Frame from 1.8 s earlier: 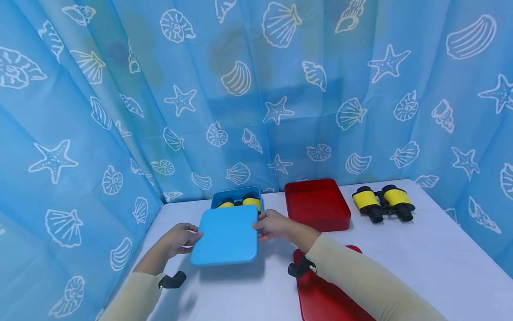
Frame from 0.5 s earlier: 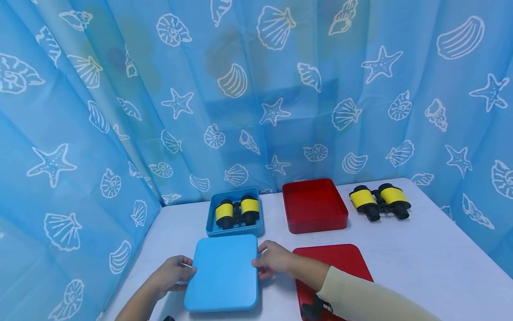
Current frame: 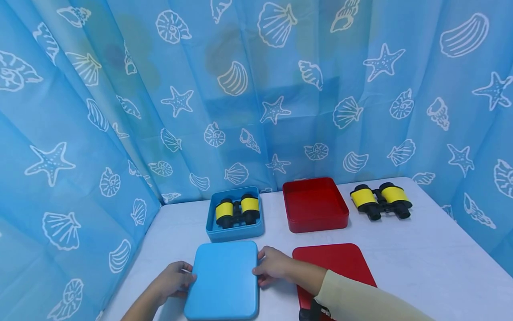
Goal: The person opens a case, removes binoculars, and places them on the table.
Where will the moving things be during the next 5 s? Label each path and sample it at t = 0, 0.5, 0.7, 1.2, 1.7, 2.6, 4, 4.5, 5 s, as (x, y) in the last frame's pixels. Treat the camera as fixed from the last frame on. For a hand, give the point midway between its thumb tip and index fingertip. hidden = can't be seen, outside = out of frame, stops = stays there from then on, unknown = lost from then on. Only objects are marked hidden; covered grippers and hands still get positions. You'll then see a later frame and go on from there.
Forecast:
left hand: (202, 269) (203, 271) (203, 272) (203, 272) (203, 274) (202, 271) (223, 209) unknown
right hand: (259, 262) (259, 264) (259, 265) (260, 268) (260, 269) (261, 268) (248, 209) (244, 210) (241, 209)

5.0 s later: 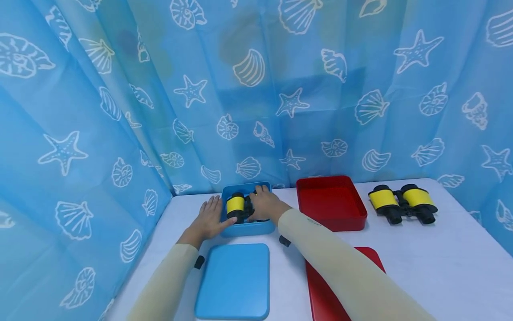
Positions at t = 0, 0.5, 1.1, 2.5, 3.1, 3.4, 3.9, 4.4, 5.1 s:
yellow and black binoculars: (248, 206) (247, 206) (246, 206) (254, 197) (265, 199) (272, 201) (290, 204) (306, 214) (337, 214)
right hand: (253, 205) (249, 203) (247, 206) (258, 200) (268, 198) (276, 200) (293, 202) (311, 214) (339, 214)

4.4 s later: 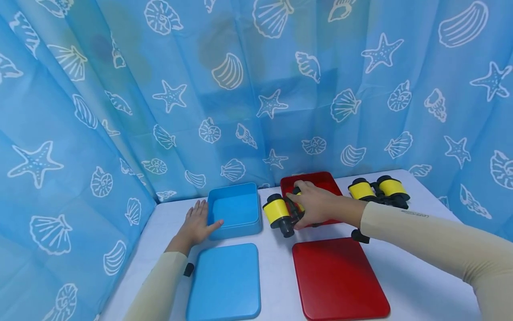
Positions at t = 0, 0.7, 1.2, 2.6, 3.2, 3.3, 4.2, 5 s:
yellow and black binoculars: (290, 210) (319, 208) (342, 209) (409, 248) (421, 256) (423, 259) stops
right hand: (295, 210) (321, 208) (342, 209) (406, 250) (419, 258) stops

